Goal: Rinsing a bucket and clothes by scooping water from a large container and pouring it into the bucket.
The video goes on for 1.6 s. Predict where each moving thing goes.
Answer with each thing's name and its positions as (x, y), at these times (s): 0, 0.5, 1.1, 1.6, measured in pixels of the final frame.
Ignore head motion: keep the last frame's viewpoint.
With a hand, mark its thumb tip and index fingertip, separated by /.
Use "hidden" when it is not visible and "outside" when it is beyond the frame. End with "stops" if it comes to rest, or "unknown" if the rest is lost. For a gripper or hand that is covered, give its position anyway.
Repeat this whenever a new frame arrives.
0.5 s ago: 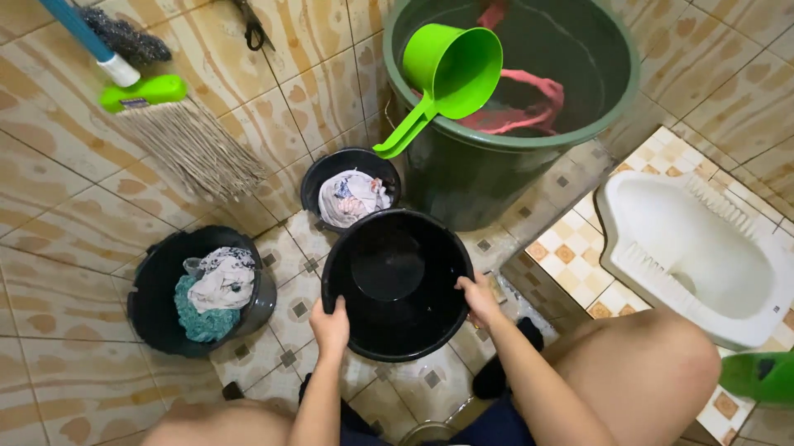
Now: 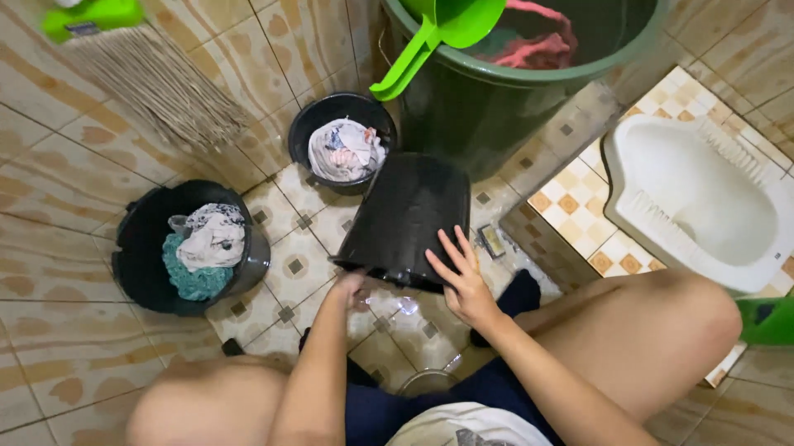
black plastic bucket: (407, 223) (410, 223) (396, 246) (356, 235)
left hand: (377, 275)/(362, 277) (371, 294)/(365, 289) (345, 225)/(331, 221) (315, 244)/(291, 226)
right hand: (450, 276)/(425, 253) (461, 290)/(431, 270) (452, 267)/(454, 252) (395, 268)/(409, 241)

